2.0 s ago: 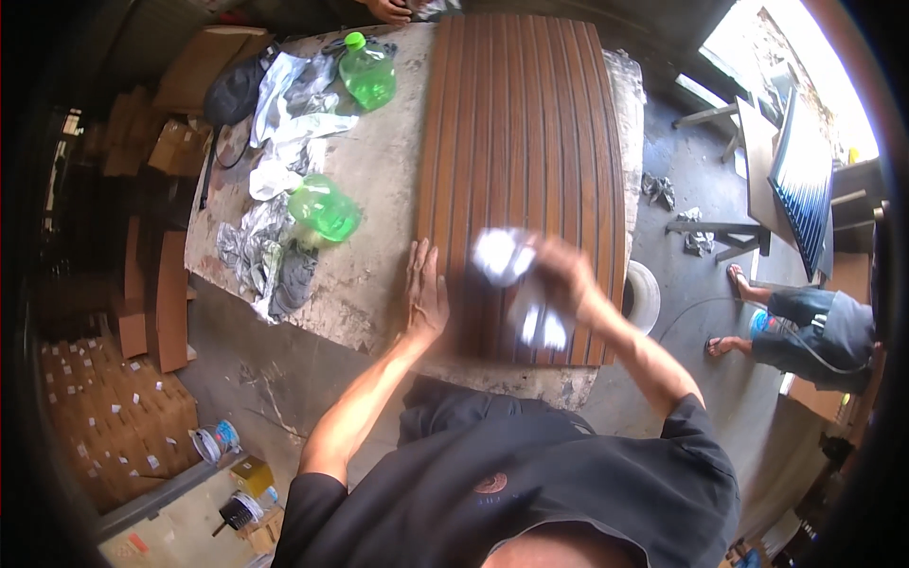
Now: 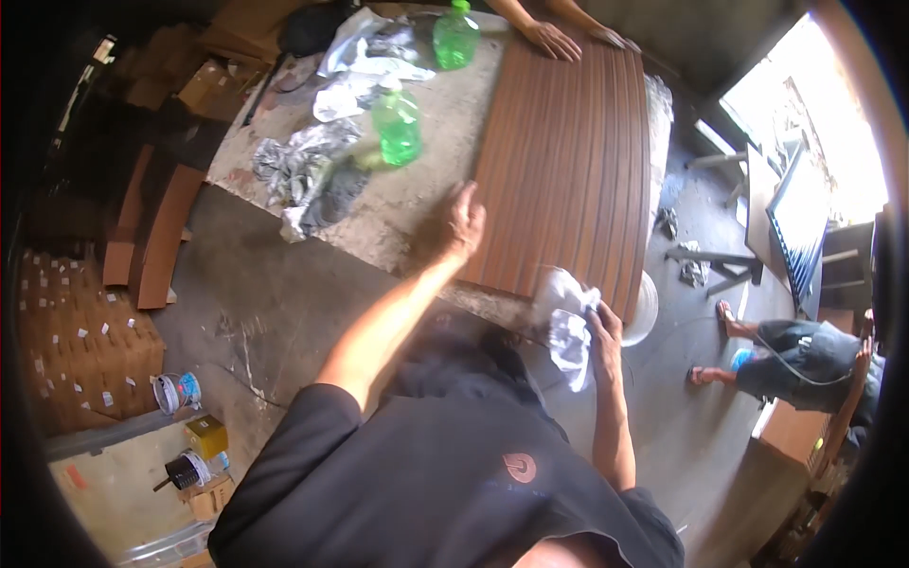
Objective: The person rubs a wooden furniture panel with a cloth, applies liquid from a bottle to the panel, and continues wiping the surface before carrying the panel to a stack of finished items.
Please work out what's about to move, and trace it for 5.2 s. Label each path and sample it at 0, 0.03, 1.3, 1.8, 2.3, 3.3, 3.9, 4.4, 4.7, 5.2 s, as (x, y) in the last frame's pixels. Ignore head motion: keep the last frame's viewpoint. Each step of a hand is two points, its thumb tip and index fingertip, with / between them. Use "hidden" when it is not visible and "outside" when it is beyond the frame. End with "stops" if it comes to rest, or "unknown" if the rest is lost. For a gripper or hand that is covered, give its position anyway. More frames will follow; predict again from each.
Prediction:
grooved brown wooden panel: (565, 170) (560, 170) (593, 177) stops
white wiping cloth: (568, 324) (568, 330) (346, 274) (418, 303) (467, 334) (362, 247) (390, 203) stops
left hand: (477, 203)/(471, 184) (480, 207)/(475, 188) (381, 280)/(400, 276) (432, 297)/(445, 292) (463, 324)/(470, 319) (396, 242)/(403, 236) (403, 201)/(406, 203) (418, 262)/(409, 234) (461, 284)/(445, 257) (481, 262)/(460, 240)
right hand: (587, 310)/(580, 300) (591, 313)/(585, 303) (664, 536)/(802, 454) unknown

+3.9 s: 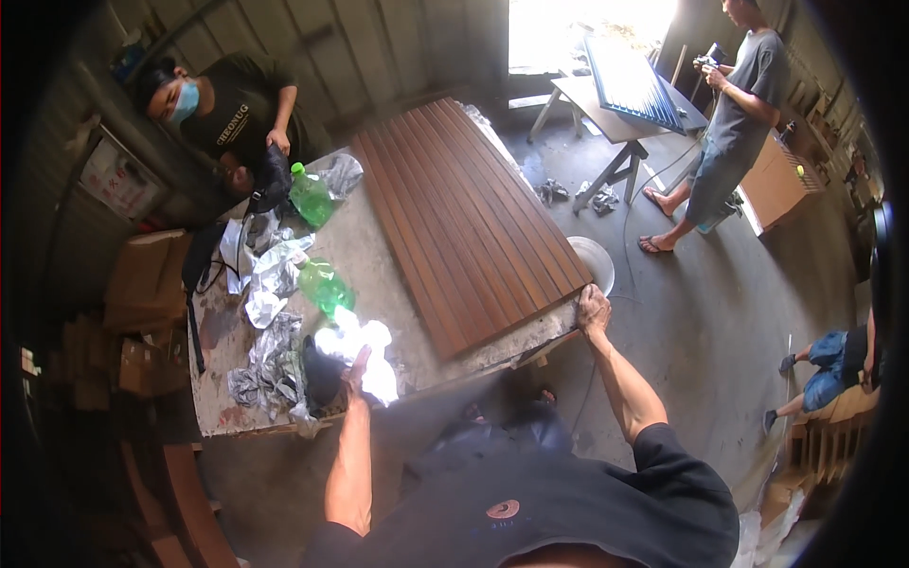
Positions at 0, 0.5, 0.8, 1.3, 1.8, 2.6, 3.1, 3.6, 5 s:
grooved brown wooden panel: (466, 220) (462, 220) (465, 216) (463, 219) (512, 223) (407, 294) (519, 308) (535, 296) (445, 262)
white wiping cloth: (358, 351) (363, 348) (363, 348) (363, 348) (363, 348) (363, 348) (363, 348) (363, 348) (494, 383)
left hand: (363, 348)/(366, 349) (412, 378)/(387, 366) (453, 366)/(426, 359) (453, 341)/(425, 339) (513, 362)/(484, 344) (497, 461)/(486, 457) (565, 458)/(540, 447) (587, 467)/(556, 463) (525, 492)/(503, 502)
right hand: (586, 285)/(585, 290) (563, 266)/(568, 265) (564, 267)/(566, 270) (564, 265)/(567, 269) (615, 261)/(616, 270) (453, 193)/(428, 215) (464, 149)/(453, 161) (493, 170)/(474, 137) (534, 424)/(499, 434)

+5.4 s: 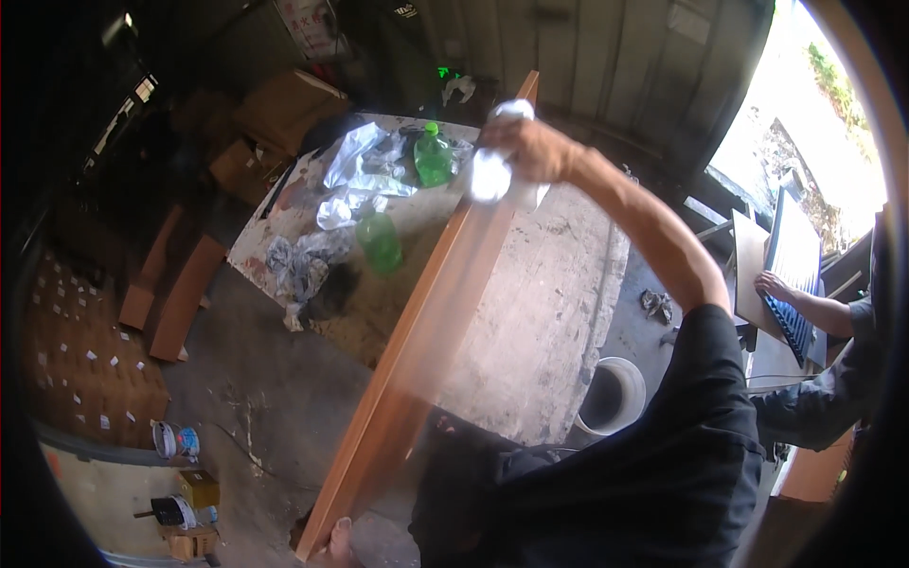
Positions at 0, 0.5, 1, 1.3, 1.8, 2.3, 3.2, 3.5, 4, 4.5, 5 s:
grooved brown wooden panel: (419, 319) (409, 335) (409, 351) (451, 346) (510, 391) (525, 413) (492, 420) (399, 387) (242, 342) (191, 401) (196, 309)
white wiping cloth: (494, 159) (434, 205) (422, 236) (544, 270) (558, 373) hidden hidden hidden hidden hidden hidden
left hand: (339, 519)/(319, 518) (331, 527)/(309, 513) (342, 519)/(327, 509) (373, 535)/(356, 526) (429, 561)/(404, 543) (441, 557)/(429, 544) (460, 564)/(457, 552) (363, 546)/(306, 540) (206, 441)/(227, 430) (172, 493)/(171, 472) (163, 463)/(163, 456)
right hand: (507, 157)/(476, 155) (448, 197)/(426, 194) (444, 234)/(431, 231) (538, 260)/(537, 250) (607, 298)/(566, 276) (606, 306)/(585, 301) (630, 278)/(615, 263) (678, 253)/(659, 245) (401, 340)/(406, 308) (224, 233)/(234, 231) (211, 253)/(206, 267)

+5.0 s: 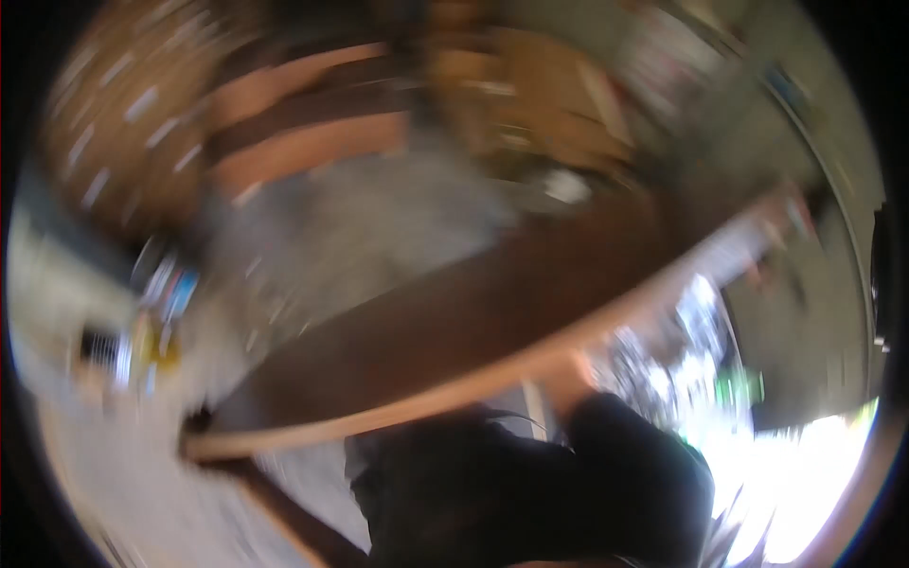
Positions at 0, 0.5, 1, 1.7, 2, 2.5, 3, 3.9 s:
grooved brown wooden panel: (497, 327) (467, 217) (457, 118) (466, 17) (444, 29) (410, 37) (396, 42) (358, 48)
left hand: (198, 427)/(199, 405) (175, 264)/(188, 252) (292, 73)/(291, 87) (387, 29)/(389, 39) (409, 33)/(398, 42) (417, 52)/(417, 64) (429, 51)/(434, 62) (408, 45)/(403, 54)
right hand: (544, 245)/(517, 246) (502, 190)/(485, 179) (558, 166)/(545, 160) (509, 30)/(508, 41) (484, 33)/(482, 38) (416, 26)/(420, 28) (401, 30)/(401, 33) (364, 39)/(360, 36)

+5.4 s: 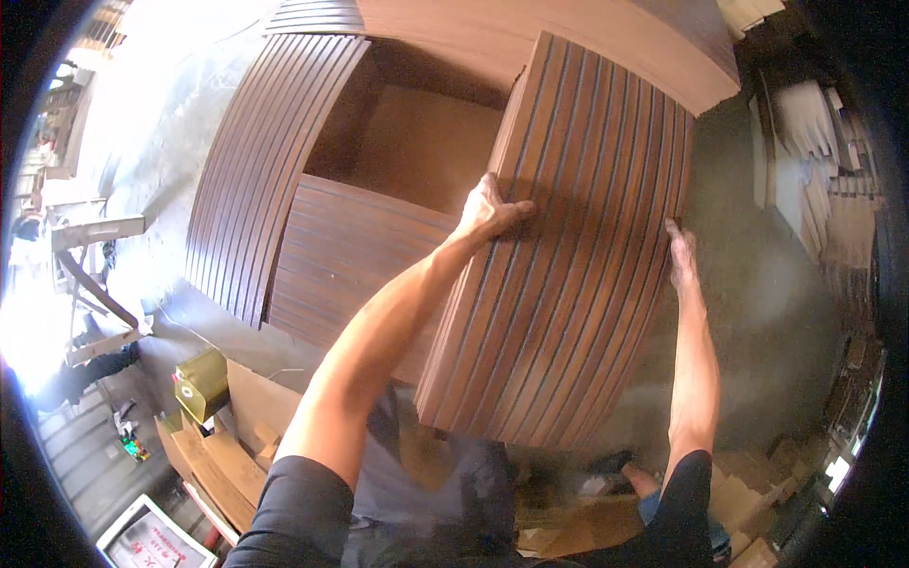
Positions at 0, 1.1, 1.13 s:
grooved brown wooden panel: (568, 241) (580, 270) (579, 270)
left hand: (531, 207)/(497, 181) (474, 399)/(435, 361) (473, 398)/(434, 361)
right hand: (667, 216)/(676, 222) (616, 404)/(599, 396) (615, 404)/(599, 396)

